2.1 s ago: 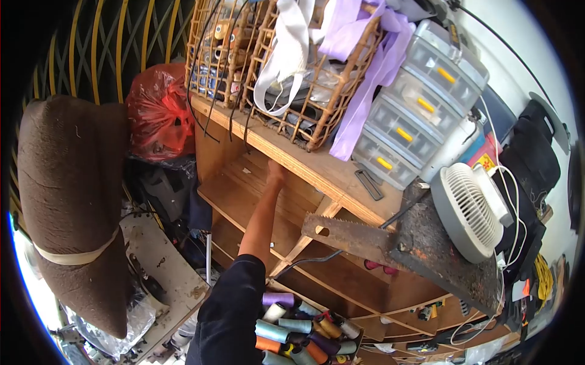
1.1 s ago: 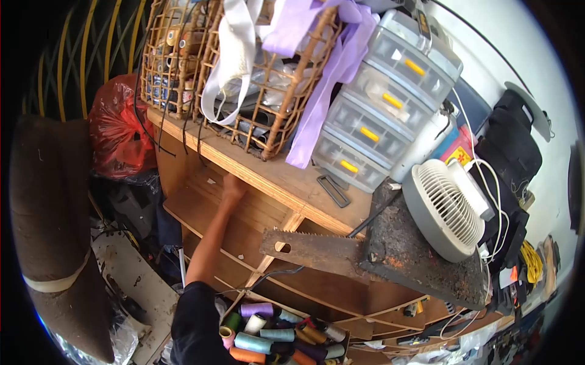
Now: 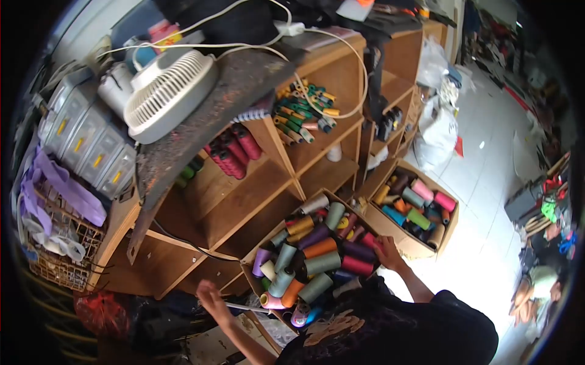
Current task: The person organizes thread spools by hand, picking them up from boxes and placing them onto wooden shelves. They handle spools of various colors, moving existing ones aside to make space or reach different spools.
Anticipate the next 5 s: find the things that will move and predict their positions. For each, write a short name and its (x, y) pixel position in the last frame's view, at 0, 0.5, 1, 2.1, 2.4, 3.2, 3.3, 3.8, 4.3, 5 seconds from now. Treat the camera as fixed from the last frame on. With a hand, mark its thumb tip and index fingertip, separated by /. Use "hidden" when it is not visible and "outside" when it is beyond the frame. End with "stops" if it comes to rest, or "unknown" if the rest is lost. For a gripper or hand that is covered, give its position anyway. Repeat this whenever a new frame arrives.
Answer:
maroon thread spool with yellow label: (346, 224) (346, 224) hidden (278, 276) (234, 292) (238, 302) (226, 302) (170, 288) (140, 254) (136, 245)
maroon thread spool with yellow label: hidden hidden hidden hidden hidden (345, 229) (348, 224) (363, 220) (360, 222) hidden
left hand: (214, 286)/(208, 280) (316, 307)/(296, 292) (311, 307)/(288, 294) (299, 287)/(280, 274) (259, 296)/(247, 288) (257, 303)/(242, 297) (245, 303)/(229, 297) (182, 287)/(172, 285) (151, 252)/(137, 258) (141, 240)/(134, 248)
right hand: (375, 248)/(377, 239) (362, 261)/(363, 245) (352, 239)/(337, 222) (301, 282)/(292, 274) (347, 233)/(341, 226) (351, 238)/(347, 222) (349, 234)/(350, 218) (357, 225)/(362, 208) (351, 227)/(354, 215) (334, 227)/(336, 210)

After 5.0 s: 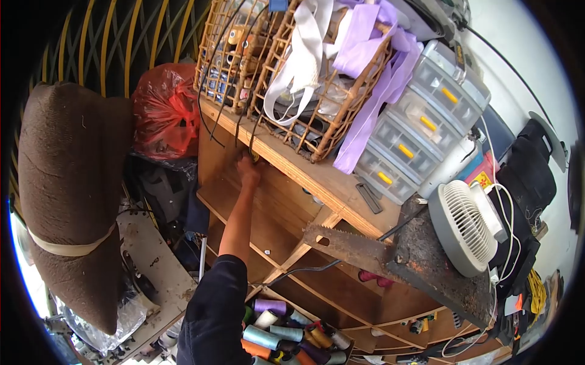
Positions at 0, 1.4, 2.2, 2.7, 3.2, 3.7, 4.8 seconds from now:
maroon thread spool with yellow label: hidden outside (282, 343) (258, 186) (267, 163) (266, 162) hidden
left hand: (261, 163)/(250, 154) (282, 316)/(282, 302) (286, 356)/(281, 334) (266, 199)/(253, 182) (271, 172)/(257, 152) (272, 169)/(262, 157) (264, 178)/(257, 162)
right hand: outside/(346, 363) outside outside/(312, 362) outside/(322, 362) (300, 310)/(317, 290) (292, 308)/(314, 283) (294, 309)/(315, 282)

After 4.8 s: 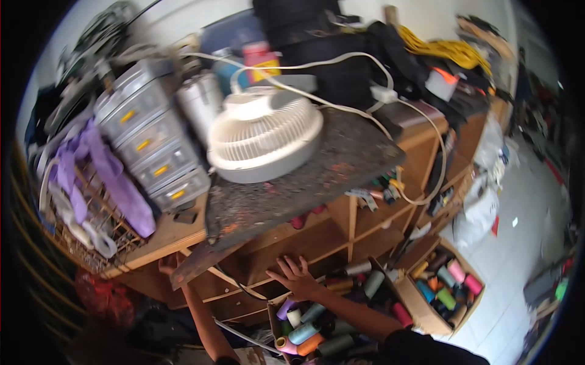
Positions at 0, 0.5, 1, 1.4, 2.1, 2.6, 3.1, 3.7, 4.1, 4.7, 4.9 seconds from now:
left hand: (174, 258)/(162, 255) (305, 345)/(291, 333) (332, 358)/(325, 344) (347, 356)/(344, 342) outside/(321, 353) (334, 364)/(321, 351) (330, 359)/(317, 344) (331, 357)/(316, 343) (331, 357)/(316, 342) (331, 348)/(317, 334) (337, 340)/(326, 325)
right hand: (289, 297)/(268, 272) (291, 302)/(278, 276) (389, 356)/(387, 346) (396, 348)/(393, 335) (406, 347)/(398, 332) (402, 350)/(396, 332) (398, 350)/(394, 334) (397, 347)/(395, 329) stops

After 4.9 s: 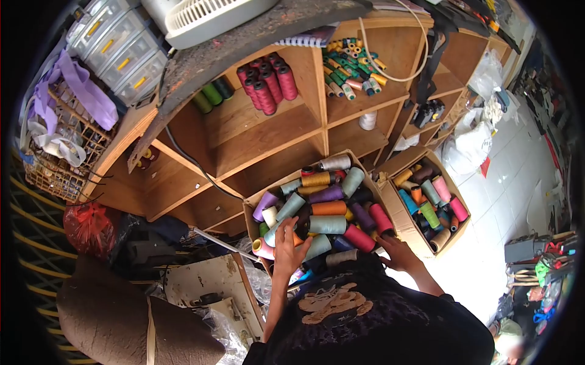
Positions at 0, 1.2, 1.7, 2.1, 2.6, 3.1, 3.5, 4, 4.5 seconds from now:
dark brown thread spool: (421, 174) (421, 174) (421, 174) (421, 174) (421, 174) (421, 174) (421, 174) (417, 177) (442, 188)
left hand: (310, 239)/(297, 219) (312, 274)/(296, 245) (314, 268)/(298, 242) (332, 244)/(323, 218) (342, 246)/(335, 213) (342, 243)/(332, 212) (353, 243)/(336, 214) (361, 263)/(337, 240) (352, 262)/(337, 240)
right hand: (380, 259)/(378, 237) (379, 259)/(378, 246) (383, 265)/(382, 243) (395, 264)/(394, 249) (420, 236)/(424, 225) (438, 226)/(444, 213) (431, 199)/(436, 188) (419, 187)/(415, 173) (434, 194)/(438, 184)

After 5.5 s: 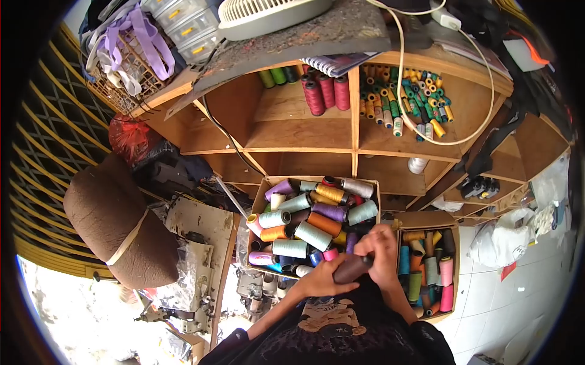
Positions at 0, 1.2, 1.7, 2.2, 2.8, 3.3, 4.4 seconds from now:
dark brown thread spool: (353, 268) (349, 269) (427, 264) (418, 274) stops
left hand: (355, 288)/(354, 258) (358, 284)/(351, 259) (327, 277)/(324, 263) (304, 275)/(298, 259) (295, 277)/(293, 261) (259, 266)/(251, 249) (268, 266)/(266, 246)
right hand: (378, 232)/(376, 231) (348, 257)/(352, 245) (419, 262)/(431, 252) (418, 269)/(430, 261) (359, 219)/(361, 209) (355, 206)/(358, 198) (349, 200)/(354, 201)

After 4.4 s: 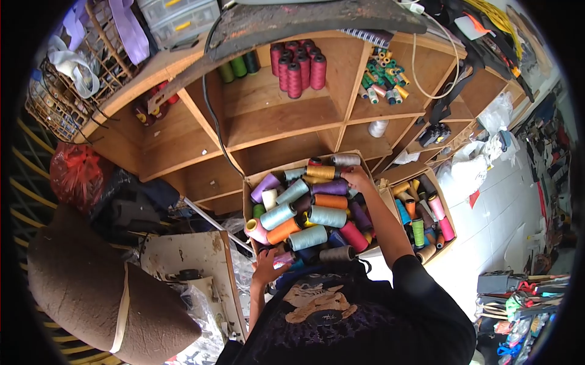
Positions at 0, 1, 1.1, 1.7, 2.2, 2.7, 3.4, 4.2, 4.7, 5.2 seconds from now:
maroon thread spool with yellow label: (346, 171) (362, 173) (368, 175) (312, 190) (283, 198) (180, 144) (169, 102) stops
left hand: (290, 268)/(276, 249) (283, 263)/(274, 242) (284, 259)/(272, 239) (332, 208)/(322, 184) (285, 199)/(287, 189) (188, 140)/(181, 134) (180, 95)/(167, 95) (175, 103)/(164, 108) (173, 104)/(162, 109) (186, 96)/(181, 97)
right hand: (339, 173)/(343, 174) (377, 177)/(381, 175) (382, 186)/(387, 182) (332, 223)/(339, 219) (310, 233)/(309, 225) (258, 140)/(254, 122) (241, 131)/(242, 118) stops

